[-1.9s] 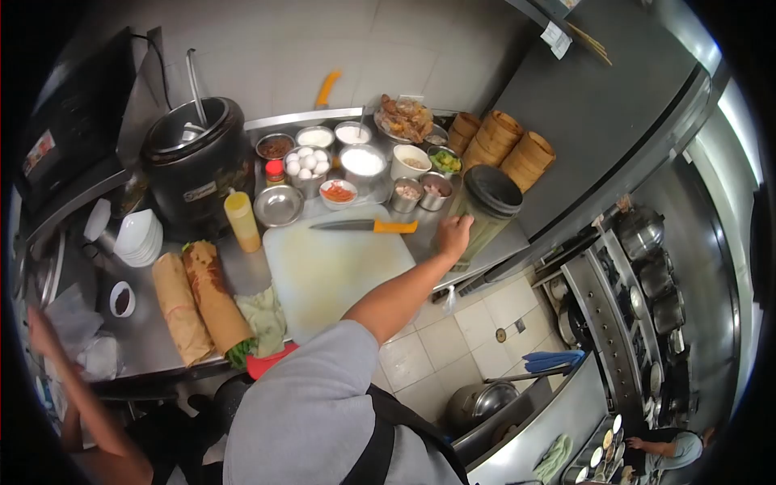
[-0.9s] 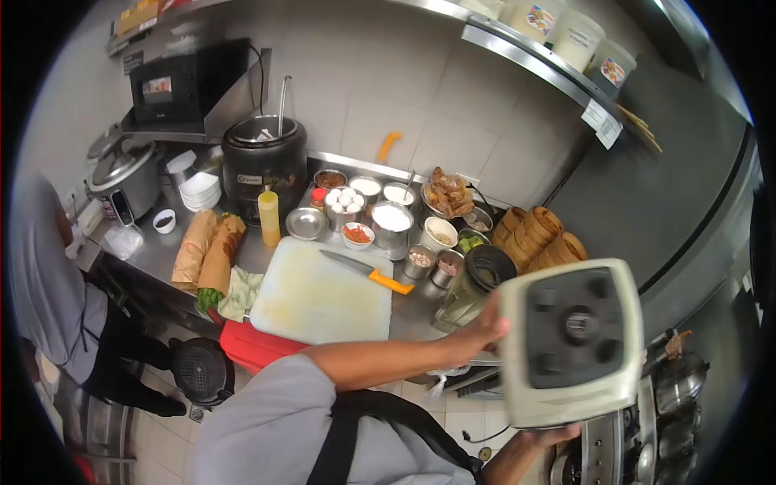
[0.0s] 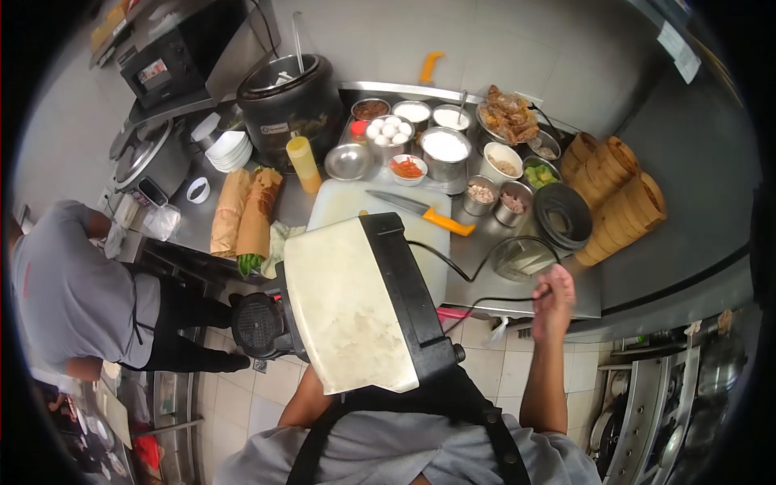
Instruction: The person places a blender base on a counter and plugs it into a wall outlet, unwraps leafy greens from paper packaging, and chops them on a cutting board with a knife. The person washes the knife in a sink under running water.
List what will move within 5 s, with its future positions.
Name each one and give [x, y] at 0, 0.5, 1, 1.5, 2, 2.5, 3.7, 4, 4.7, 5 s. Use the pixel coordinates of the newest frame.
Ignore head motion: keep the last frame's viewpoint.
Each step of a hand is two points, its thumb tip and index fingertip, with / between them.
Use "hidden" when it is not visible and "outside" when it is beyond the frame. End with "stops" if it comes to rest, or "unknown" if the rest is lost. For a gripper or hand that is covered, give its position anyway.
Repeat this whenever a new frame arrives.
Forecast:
clear blender jar: [541, 240] [541, 240] [541, 240] [541, 240] [541, 240] [541, 240] [541, 240] [541, 240] [545, 248] [576, 273]
black blender lid: [563, 216] [563, 216] [563, 216] [563, 216] [563, 216] [563, 216] [563, 216] [563, 216] [571, 227] [597, 256]
cream blender base: [361, 304] [351, 277] [348, 285] [323, 266] [338, 247] [343, 240] [364, 232] stops
black power cord with plug: [521, 242] [448, 261] [471, 272] [566, 190] [535, 88] [491, 72] [446, 143] [427, 229] [478, 254] [429, 242]
left hand: [324, 291]/[358, 282] [295, 261]/[325, 254] [283, 246]/[311, 239] [272, 228]/[299, 226] [297, 206]/[319, 208] [306, 197]/[327, 204] [473, 222]/[471, 218] [457, 226]/[460, 242] [492, 246]/[495, 239] [440, 231]/[438, 225]
right hand: [556, 269]/[554, 264] [414, 287]/[420, 261] [508, 229]/[535, 221] [579, 179]/[595, 170] [558, 77]/[564, 71] [505, 70]/[509, 61] [452, 165]/[469, 120] [558, 287]/[568, 271] [556, 273]/[557, 271] [591, 293]/[595, 292]

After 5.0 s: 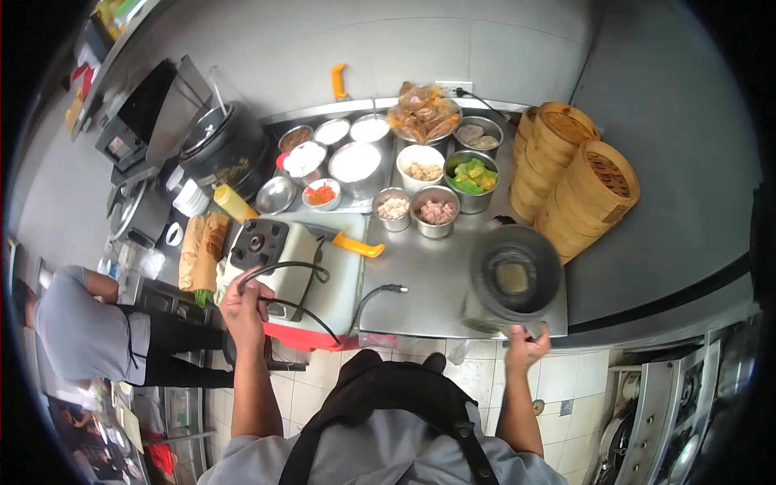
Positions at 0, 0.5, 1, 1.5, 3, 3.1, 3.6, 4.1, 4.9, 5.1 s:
clear blender jar: [506, 291] [556, 288] stops
black blender lid: [515, 273] [573, 273] stops
black power cord with plug: [279, 279] [228, 342] [235, 352] [252, 374] [263, 354] [264, 357] [270, 363] [258, 363] [247, 340] [250, 344]
plate of plastic-wrapped chicken: [424, 114] [424, 114] [424, 114] [424, 114] [426, 120] [426, 121] [424, 119] [419, 114] [415, 282] [426, 252]
left hand: [251, 276]/[257, 268] [178, 308]/[197, 305] [191, 319]/[210, 318] [204, 338]/[220, 339] [211, 312]/[228, 315] [213, 315]/[229, 319] [213, 329]/[230, 332] [198, 333]/[216, 329] [203, 299]/[219, 298] [205, 308]/[222, 305]
right hand: [512, 321]/[525, 318] [553, 338]/[572, 343] [441, 166]/[441, 172] [425, 121]/[437, 132] [454, 116]/[451, 123] [453, 118]/[450, 123] [449, 124]/[445, 125] [443, 135]/[436, 135] [443, 316]/[439, 317] [453, 287]/[450, 290]

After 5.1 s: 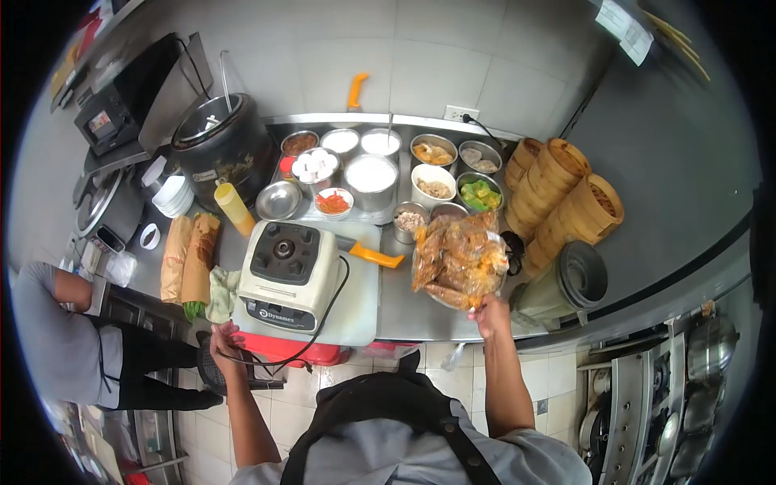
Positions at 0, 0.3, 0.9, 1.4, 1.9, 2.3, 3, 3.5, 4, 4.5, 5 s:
cream blender base: [287, 272] [287, 272] [287, 272] [287, 272] [287, 272] [290, 275] [379, 308] [449, 296] [446, 285] [448, 278] [448, 278]
black power cord with plug: [267, 363] [273, 374] [280, 384] [277, 380] [292, 363] [307, 340] [354, 383] [422, 343] [429, 358] [383, 383] [263, 370]
plate of plastic-wrapped chicken: [460, 261] [476, 199] [480, 175] stops
left hand: [213, 323]/[229, 320] [210, 347]/[227, 341] [220, 350]/[235, 345] [224, 345]/[236, 343] [220, 315]/[232, 307] [240, 276]/[253, 274] [314, 303]/[324, 294] [399, 287]/[398, 282] [391, 309]/[391, 310] [363, 385]/[358, 378] [317, 370]/[331, 358]
right hand: [483, 292]/[480, 294] [495, 226]/[489, 226] [497, 198]/[492, 199] [503, 198]/[497, 203] [400, 270]/[397, 269] [343, 262]/[334, 276] [436, 285]/[418, 286] [486, 272]/[470, 267] [497, 269]/[482, 267] [258, 317]/[258, 295] [217, 291]/[219, 277]

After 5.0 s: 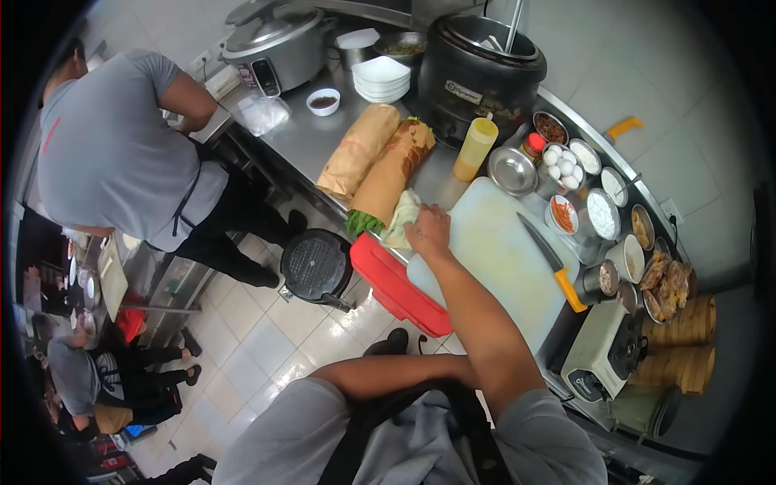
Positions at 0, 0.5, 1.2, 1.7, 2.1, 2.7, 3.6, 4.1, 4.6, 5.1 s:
black power cord with plug: [423, 344] [517, 364] [628, 373] [656, 378] [656, 378] [640, 387] [614, 399] [618, 408] [629, 415] [625, 435]
pale green cloth: [403, 218] [580, 360] [613, 393] [605, 385] [604, 396] [608, 358] [614, 363] stops
left hand: [502, 386]/[510, 375] [531, 397]/[536, 389] [644, 310]/[630, 306] [660, 336]/[648, 323] [638, 355]/[637, 333] [638, 355]/[646, 337] [641, 350]/[644, 335] [636, 352]/[635, 332] [639, 347]/[640, 322] [591, 390]/[621, 370]
right hand: [410, 225]/[419, 209] [593, 379]/[611, 352] [608, 406]/[622, 397] [600, 399]/[609, 390] [602, 408]/[605, 402] [603, 361]/[613, 356] [585, 386]/[586, 381] [585, 402]/[585, 398] [593, 418]/[589, 414] [591, 441]/[591, 431]

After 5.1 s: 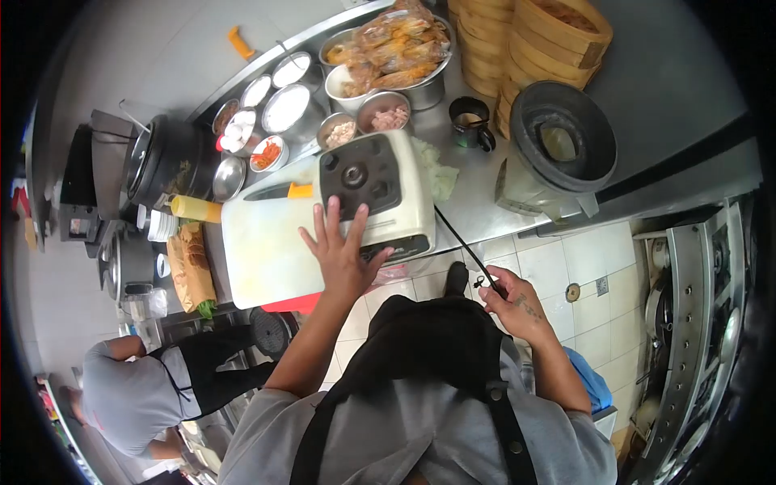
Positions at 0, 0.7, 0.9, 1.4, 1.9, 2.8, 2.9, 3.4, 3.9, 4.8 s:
black power cord with plug: [475, 261] [374, 386] [414, 373] [405, 366] [443, 441] [357, 427] [355, 425] [254, 383] [86, 120] [207, 100]
left hand: [388, 248]/[366, 205] [400, 343]/[419, 365] [381, 355]/[396, 382] [380, 333]/[388, 347] [373, 357]/[401, 330] [198, 355]/[210, 366] [161, 364]/[180, 398] [98, 329]/[92, 306] [48, 255]/[36, 236] [145, 32]/[169, 23]
right hand: [482, 288]/[489, 267] [462, 316]/[470, 307] [456, 327]/[438, 332] [566, 343]/[540, 334] [511, 431]/[497, 418] [441, 370]/[455, 363] [471, 353]/[486, 350] [504, 234]/[482, 238] [306, 11]/[330, 12] [304, 100]/[311, 89]

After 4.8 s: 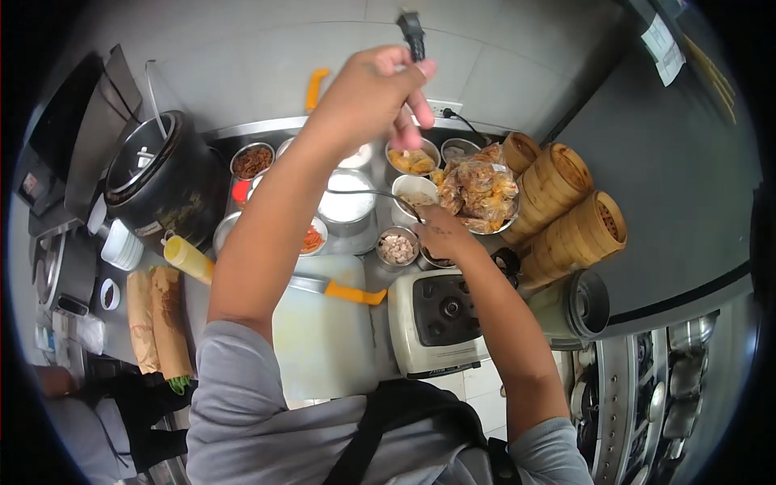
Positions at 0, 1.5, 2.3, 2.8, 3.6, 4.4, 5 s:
clear blender jar: [561, 309] [561, 309] [561, 309] [561, 309] [558, 326] [535, 419] [351, 442]
black blender lid: [588, 303] [588, 303] [588, 303] [588, 303] [579, 311] [514, 415] [193, 337]
black power cord with plug: [388, 194] [464, 276] [463, 276] [459, 270] [554, 364] hidden hidden
left hand: [430, 52]/[430, 65] [440, 123]/[436, 126] [438, 118]/[432, 122] [447, 114]/[432, 113] [596, 309]/[575, 310] [479, 429]/[473, 419] [182, 351]/[185, 356]
right hand: [420, 223]/[420, 210] [585, 357]/[591, 346] [590, 349]/[595, 343] [594, 353]/[598, 346] [574, 344]/[573, 343] [561, 434]/[559, 429] outside/[406, 479]

